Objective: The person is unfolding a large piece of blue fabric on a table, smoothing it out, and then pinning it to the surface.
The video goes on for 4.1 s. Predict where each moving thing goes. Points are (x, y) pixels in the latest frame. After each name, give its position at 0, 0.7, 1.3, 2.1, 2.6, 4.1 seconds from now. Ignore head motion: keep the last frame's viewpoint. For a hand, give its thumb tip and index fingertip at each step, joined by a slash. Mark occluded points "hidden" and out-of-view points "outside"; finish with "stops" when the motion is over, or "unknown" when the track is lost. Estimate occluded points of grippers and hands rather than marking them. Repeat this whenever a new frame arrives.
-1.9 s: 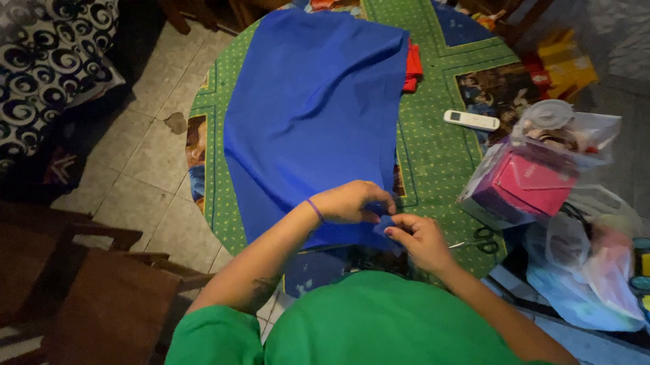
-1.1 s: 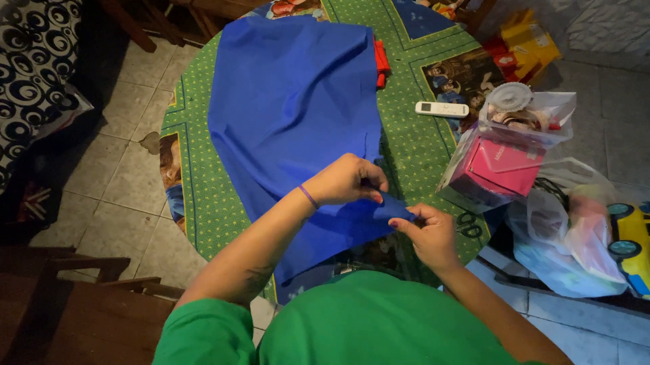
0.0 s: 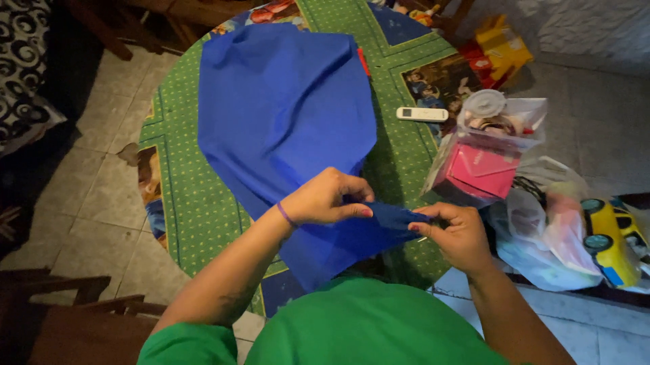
left hand: (376, 216)/(367, 204) (373, 200)/(374, 202) (363, 201)/(368, 206) (367, 197)/(367, 206) (373, 199)/(377, 202) (375, 206)/(376, 200)
right hand: (411, 226)/(415, 223) (411, 212)/(405, 200) (498, 102)/(502, 93) (524, 105)/(522, 97) (397, 214)/(394, 214) (400, 198)/(404, 192)

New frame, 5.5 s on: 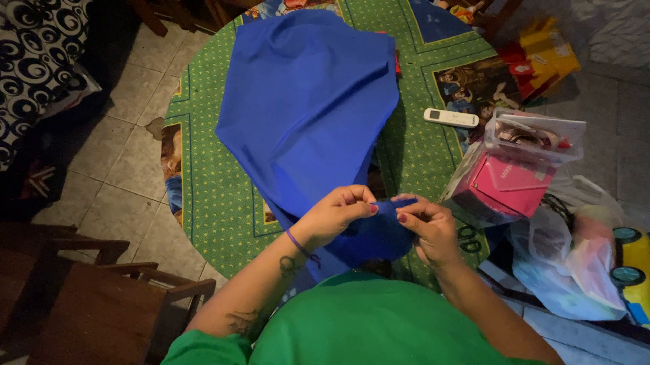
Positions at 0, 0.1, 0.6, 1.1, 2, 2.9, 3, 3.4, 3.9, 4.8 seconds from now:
large blue fabric: (308, 127) (307, 127) (307, 126) (303, 130) (322, 161) (262, 6) (285, 109) (298, 151) (305, 159) (305, 137)
left hand: (377, 210)/(375, 212) (378, 210)/(376, 213) (386, 225)/(384, 226) (382, 206)/(384, 200) (280, 240)/(282, 241) unknown
right hand: (392, 217)/(396, 211) (392, 221)/(397, 215) (392, 244)/(401, 232) (389, 244)/(396, 240) (467, 236)/(456, 234) (459, 89)/(456, 91) (459, 123)/(456, 122) (411, 216)/(411, 214) (388, 252)/(398, 250) (392, 254)/(402, 264)

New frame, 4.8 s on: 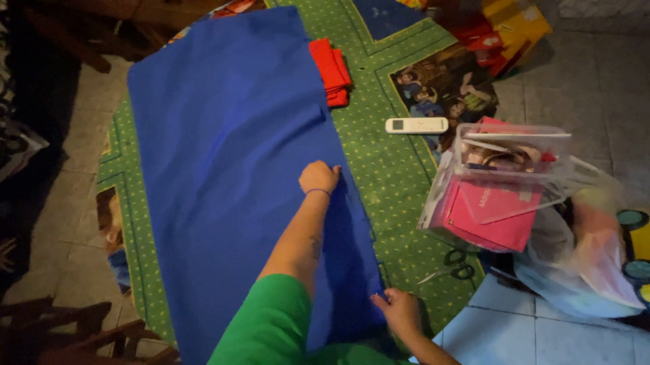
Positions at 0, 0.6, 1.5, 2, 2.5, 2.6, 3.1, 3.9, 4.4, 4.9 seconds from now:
large blue fabric: (249, 182) (249, 168) (255, 182) (250, 185) (252, 186) (252, 186) (253, 177) (246, 174) (246, 164) (248, 157)
left hand: (339, 166)/(324, 173) (334, 158)/(332, 163) (186, 300)/(164, 318) (172, 312)/(170, 315) (243, 271)/(224, 257) (287, 263)/(274, 240) (348, 236)/(334, 197) (350, 183)/(354, 180) (355, 174)/(350, 177) (353, 164)/(349, 168)
right hand: (372, 296)/(385, 306) (371, 298)/(391, 310) (374, 302)/(390, 312) (375, 304)/(389, 315) (376, 306)/(387, 305) (377, 307)/(387, 304) (380, 304)/(385, 313) (380, 308)/(394, 323) stops

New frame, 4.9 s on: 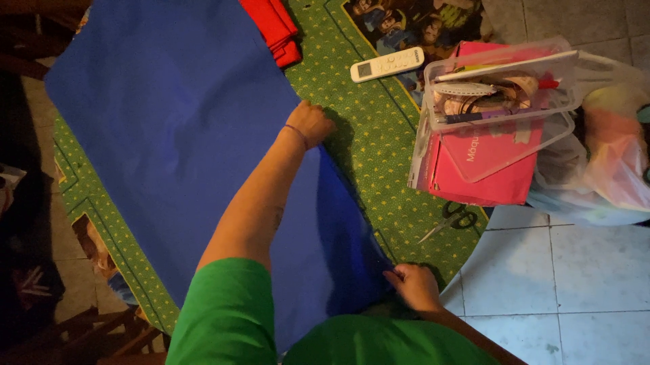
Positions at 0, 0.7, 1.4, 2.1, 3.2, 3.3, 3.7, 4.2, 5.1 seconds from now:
large blue fabric: (203, 152) (219, 157) (211, 187) (226, 190) (236, 189) (225, 192) (229, 191) (229, 193) (230, 197)
left hand: (325, 127)/(322, 132) (218, 209)/(190, 211) (169, 314)/(170, 315) (166, 269)/(155, 275) (171, 261)/(159, 269) (179, 274)/(171, 285) (206, 312)/(197, 321) (208, 319)/(199, 327) (202, 331)/(196, 335)
right hand: (383, 272)/(399, 285) (384, 271)/(393, 275) (359, 253)/(380, 245) (326, 173)/(335, 164) (366, 233)/(374, 230) (375, 261)/(383, 255) (373, 260)/(380, 261) (389, 264)/(400, 256) (378, 269)/(392, 263)

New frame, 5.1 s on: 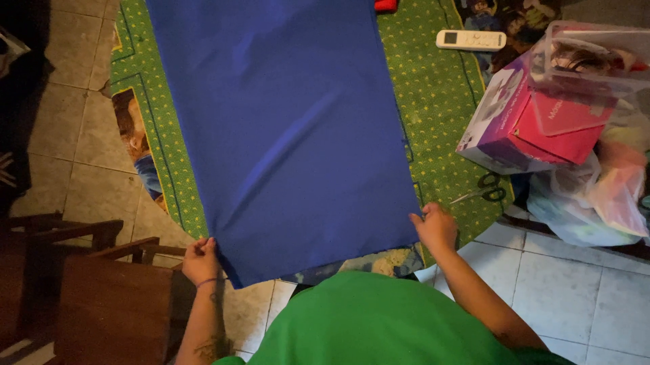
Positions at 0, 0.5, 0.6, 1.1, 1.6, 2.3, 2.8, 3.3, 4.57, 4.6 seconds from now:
large blue fabric: (289, 112) (289, 116) (289, 115) (288, 116) (289, 116) (289, 118) (286, 116) (290, 109) (246, 87) (242, 91)
left hand: (215, 237)/(207, 240) (213, 247)/(216, 248) (215, 247)/(214, 249) (213, 250)/(214, 251) (234, 257)/(226, 260) (231, 273)/(227, 274) (233, 267)/(225, 270) (368, 253)/(371, 226) (320, 197)/(313, 187) (309, 198)/(302, 186)
right hand: (411, 216)/(424, 215) (395, 210)/(411, 203) (390, 211)/(402, 206) (401, 222)/(418, 214) (406, 225)/(419, 216) (411, 227)/(421, 217) (406, 232)/(423, 226) (407, 231)/(419, 230) (305, 200)/(307, 188) (304, 200)/(306, 187)

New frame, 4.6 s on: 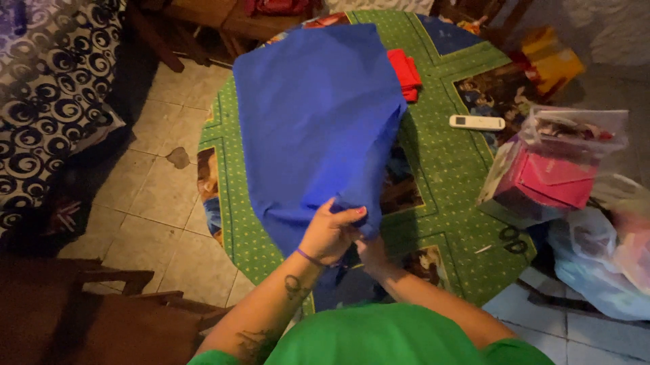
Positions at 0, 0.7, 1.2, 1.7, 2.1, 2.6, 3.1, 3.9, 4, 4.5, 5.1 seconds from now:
large blue fabric: (317, 140) (295, 157) (328, 140) (305, 20) (344, 137) (345, 148) (346, 152) (350, 159) (350, 159) (347, 164) (352, 166)
left hand: (367, 211)/(360, 203) (221, 267)/(223, 235) (265, 128)/(251, 125) (108, 156)/(84, 113) (279, 246)/(274, 239) (295, 276)/(289, 280) (292, 278)/(290, 280) (296, 285)/(299, 281) (293, 288)/(298, 283) (295, 292)/(297, 293) (295, 299)/(300, 293)
right hand: (349, 233)/(350, 224) (408, 235)/(407, 219) (423, 193)/(407, 202) (550, 97)/(531, 80) (483, 210)/(461, 182) (455, 258)/(442, 245) (458, 266)/(450, 258) (467, 264)/(459, 254) (469, 264)/(461, 255) (470, 268)/(466, 264) (475, 276)/(466, 268)

